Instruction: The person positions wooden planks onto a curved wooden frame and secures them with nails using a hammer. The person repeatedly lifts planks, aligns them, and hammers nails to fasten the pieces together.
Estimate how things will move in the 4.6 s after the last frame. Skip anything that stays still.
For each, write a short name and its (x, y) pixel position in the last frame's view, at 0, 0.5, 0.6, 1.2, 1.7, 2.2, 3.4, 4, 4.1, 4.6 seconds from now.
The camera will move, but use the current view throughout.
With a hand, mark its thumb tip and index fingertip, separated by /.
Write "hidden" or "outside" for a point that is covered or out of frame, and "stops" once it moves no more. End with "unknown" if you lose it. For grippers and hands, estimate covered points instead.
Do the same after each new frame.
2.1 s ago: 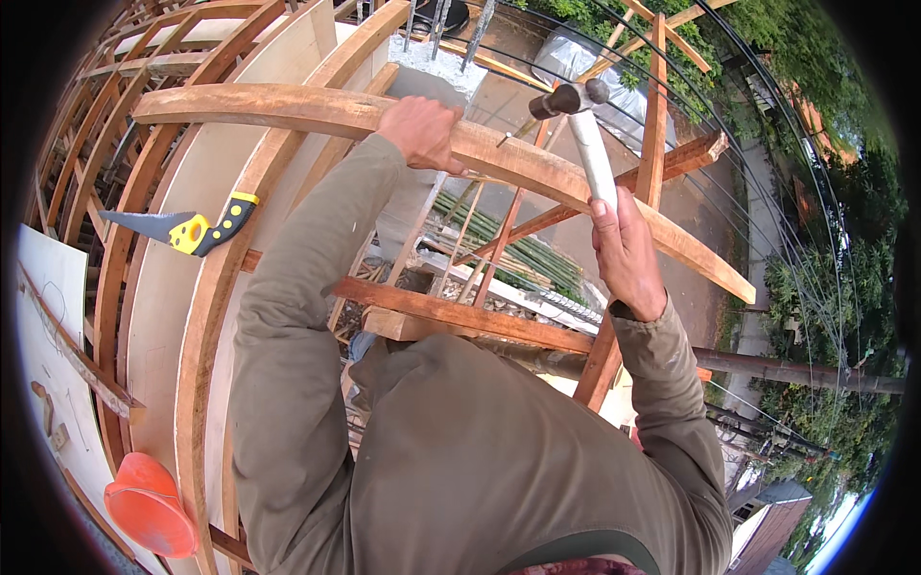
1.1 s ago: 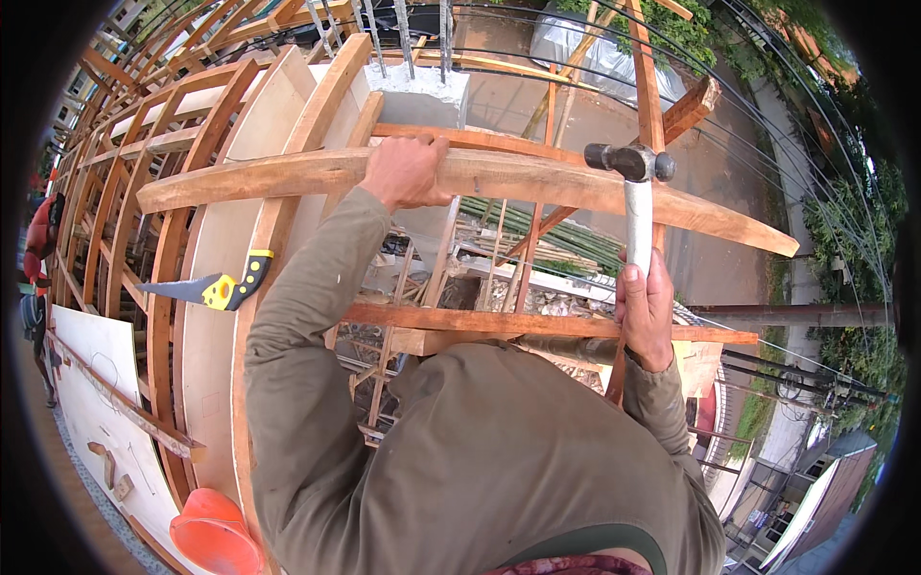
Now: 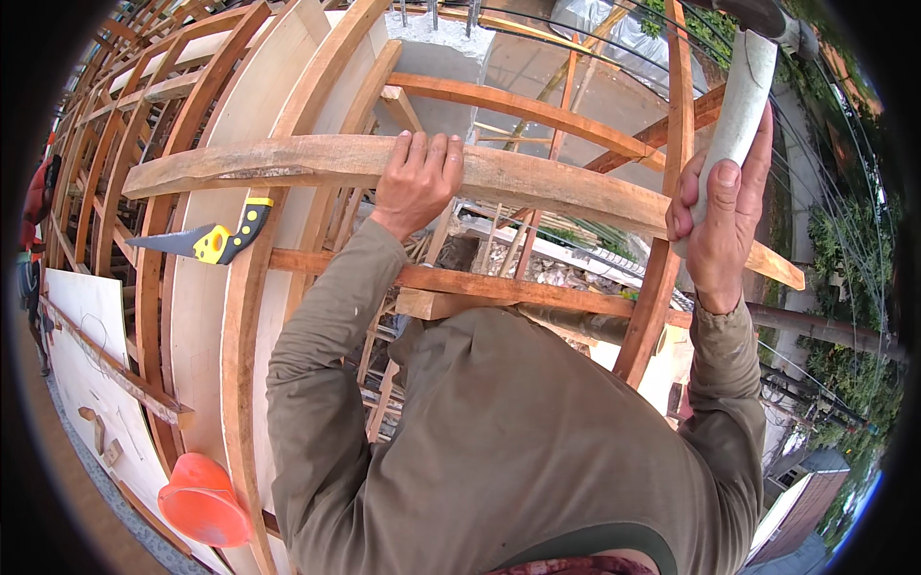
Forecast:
long wooden plank: (486, 172) (489, 170) (492, 176) (512, 147) (548, 154) (604, 158) (767, 419) (793, 421) (800, 380) (722, 265)
white-handled hammer: (740, 108) (559, 180) (570, 180) (773, 304) (704, 244) (757, 271) hidden hidden (842, 501) (824, 332)
left hand: (447, 160)/(450, 136) (448, 156)/(452, 134) (447, 157)/(452, 134) (455, 162)/(447, 118) (426, 158)/(425, 106) (475, 141)/(487, 92) (782, 519)/(802, 508) (759, 384)/(777, 355) (761, 339)/(772, 313) (582, 245)/(601, 193)
right hand: (703, 165)/(719, 102) (601, 215)/(596, 157) (602, 224)/(593, 176) (771, 283)/(764, 289) (723, 244)/(708, 227) (773, 276)/(767, 248) (693, 560)/(697, 551) (810, 546)/(817, 531) (839, 510)/(845, 493) (839, 337)/(836, 324)

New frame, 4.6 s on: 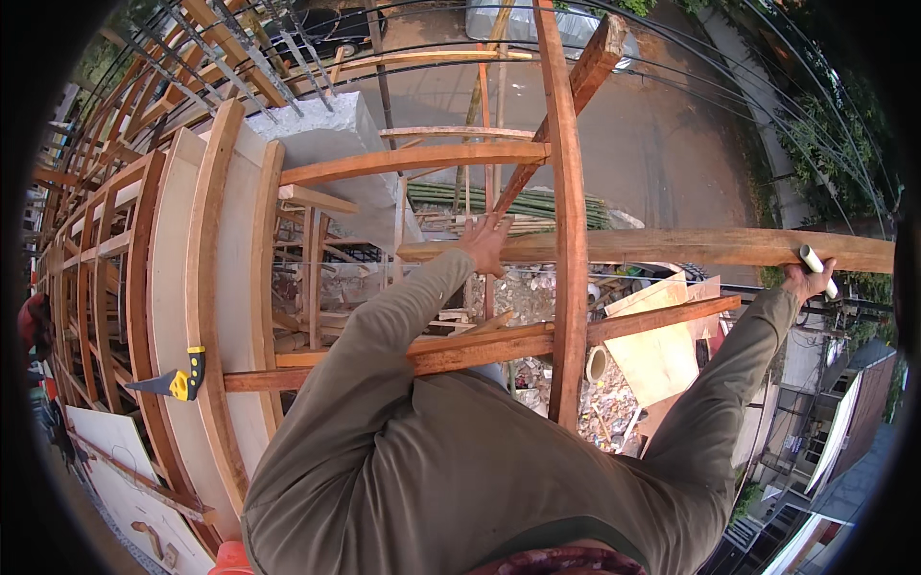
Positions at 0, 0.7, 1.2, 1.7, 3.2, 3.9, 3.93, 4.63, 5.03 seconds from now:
long wooden plank: (669, 246) (571, 236) (530, 220) (496, 205) (490, 150) (504, 135) (503, 135) (504, 158) (494, 142)
white-handled hammer: (819, 269) (810, 267) (741, 277) (713, 271) (707, 196) (697, 182) (696, 182) (707, 197) (714, 185)
left hand: (506, 278)/(512, 216) (532, 246)/(527, 218) (501, 219)/(508, 198) (490, 202)/(500, 183) (477, 151)/(479, 122) (465, 142)/(470, 110) (467, 140)/(472, 107) (471, 131)/(479, 142) (488, 111)/(493, 119)
right hand: (838, 270)/(831, 255) (814, 256)/(807, 243) (751, 269)/(741, 262) (716, 258)/(706, 256) (710, 185)/(703, 184) (694, 164)/(693, 168) (694, 163)/(693, 166) (692, 167)/(688, 170) (709, 168)/(703, 167)

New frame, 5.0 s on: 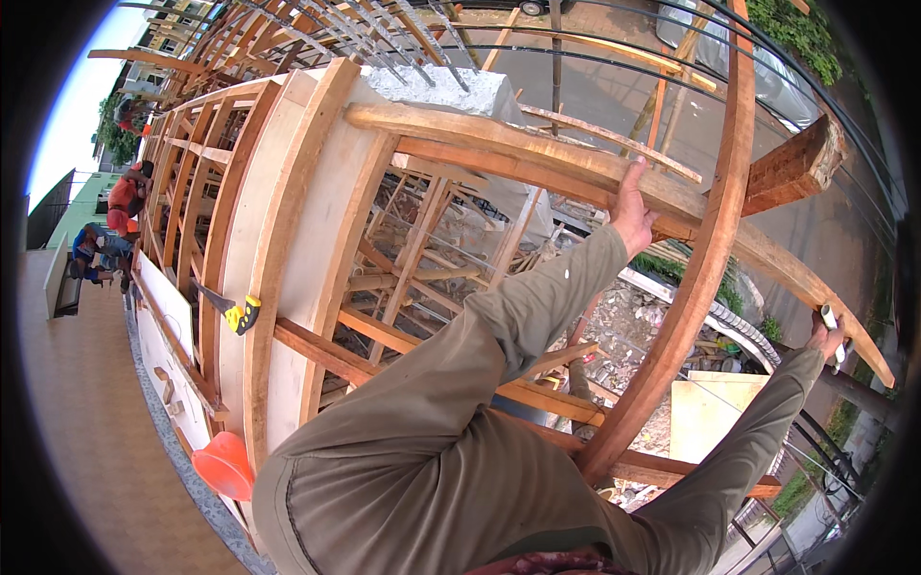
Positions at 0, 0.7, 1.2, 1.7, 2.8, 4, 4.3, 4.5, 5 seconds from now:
long wooden plank: (640, 183) (660, 190) (670, 197) (650, 189) (664, 185) (665, 189) (679, 193) stops
white-handled hammer: (835, 333) (829, 341) (838, 339) (833, 336) (834, 341) (822, 335) (813, 367) (825, 365) (724, 349)
left hand: (639, 159)/(644, 165) (680, 181)/(675, 192) (682, 180)/(685, 194) (691, 180)/(689, 197) (703, 191)/(692, 204) (657, 151)/(666, 176) (654, 149)/(664, 171) stops
right hand: (840, 312)/(835, 306) (836, 321)/(832, 319) (846, 318)/(843, 321) (844, 321)/(840, 320) (841, 320)/(835, 314) (832, 316)/(826, 310) (818, 343)/(814, 349) (809, 359)/(811, 362) (739, 358)/(751, 351)

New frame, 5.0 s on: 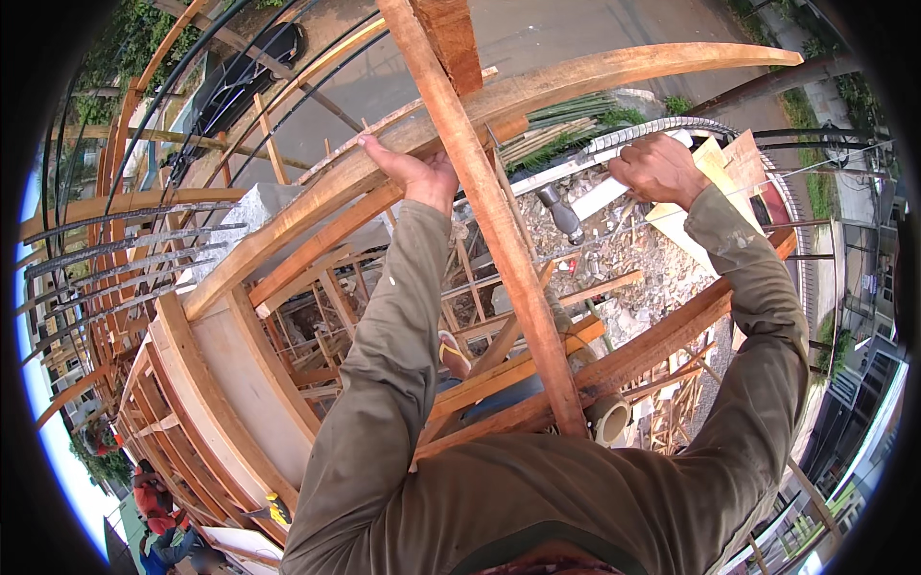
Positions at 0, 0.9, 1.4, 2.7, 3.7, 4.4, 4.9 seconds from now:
long wooden plank: (420, 132) (423, 135) (405, 143) (427, 130) (419, 139) stops
white-handled hammer: (604, 193) (567, 182) (623, 133) (614, 96) (597, 218) (577, 172) (566, 175)
left hand: (355, 136)/(401, 128) (359, 131)/(401, 123) (372, 134)/(419, 126) (433, 162)/(407, 128) (424, 156)/(402, 131) stops
right hand: (628, 184)/(629, 168) (588, 155)/(589, 147) (599, 130)/(601, 131) (618, 62)/(600, 65) (597, 184)/(610, 177) (598, 160)/(603, 153) (590, 147)/(595, 146)

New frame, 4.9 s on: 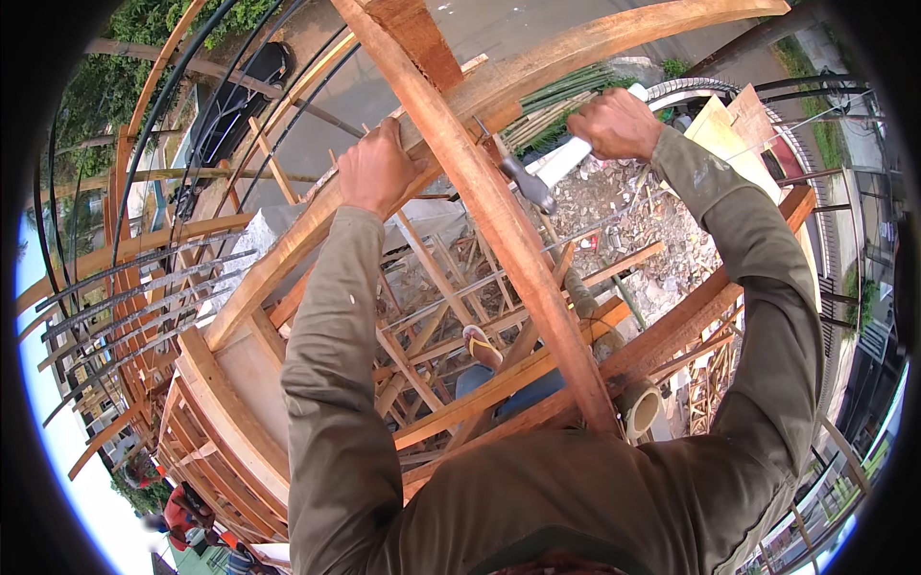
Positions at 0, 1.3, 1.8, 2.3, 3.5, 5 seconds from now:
long wooden plank: (410, 141) (410, 138) (412, 136) (415, 140) (402, 142) (393, 130)
white-handled hammer: (567, 155) (589, 196) (554, 139) (552, 128) (461, 276) (509, 238)
left hand: (418, 157)/(389, 133) (422, 162)/(393, 140) (424, 163)/(393, 141) (426, 162)/(394, 137) (437, 151)/(408, 121) (374, 173)/(338, 163)
right hand: (587, 122)/(592, 121) (593, 163)/(599, 155) (580, 132)/(587, 125) (578, 109)/(582, 104) (465, 331)/(477, 305) (471, 215)/(467, 212)

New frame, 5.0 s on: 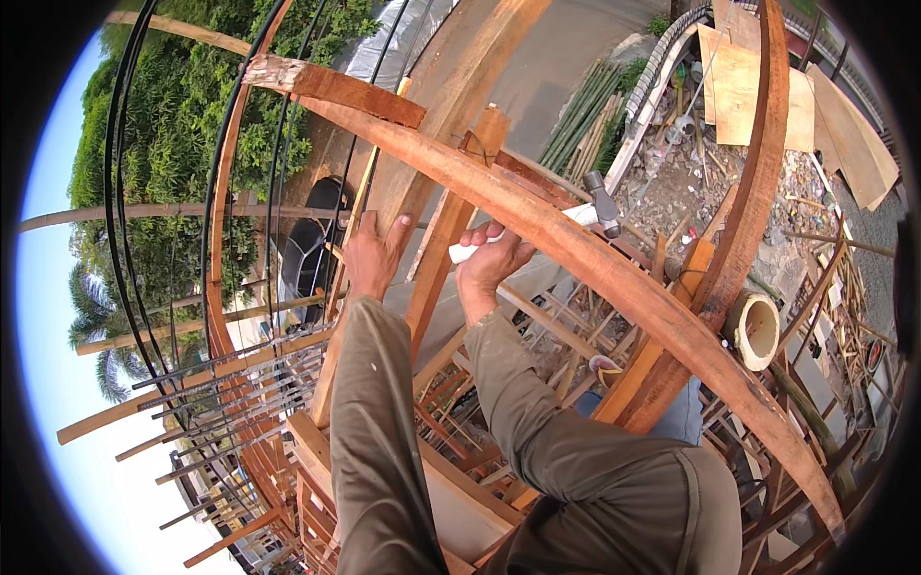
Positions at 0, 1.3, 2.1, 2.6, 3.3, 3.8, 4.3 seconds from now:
long wooden plank: (410, 175) (415, 151) (419, 168) (422, 172) (425, 167) (448, 192) (472, 201)
white-handled hammer: (554, 224) (461, 188) (516, 105) (504, 98) (515, 95) (526, 110) (560, 140)
left hand: (408, 215)/(379, 222) (396, 217)/(376, 224) (413, 211)/(384, 215) (427, 210)/(388, 209) (433, 216)/(395, 217) (452, 223)/(421, 221) (475, 233)/(440, 228)
right hand: (506, 216)/(505, 217) (432, 216)/(432, 228) (477, 100)/(480, 111) (457, 106)/(476, 105) (461, 102)/(484, 103) (489, 121)/(503, 117) (519, 133)/(534, 134)

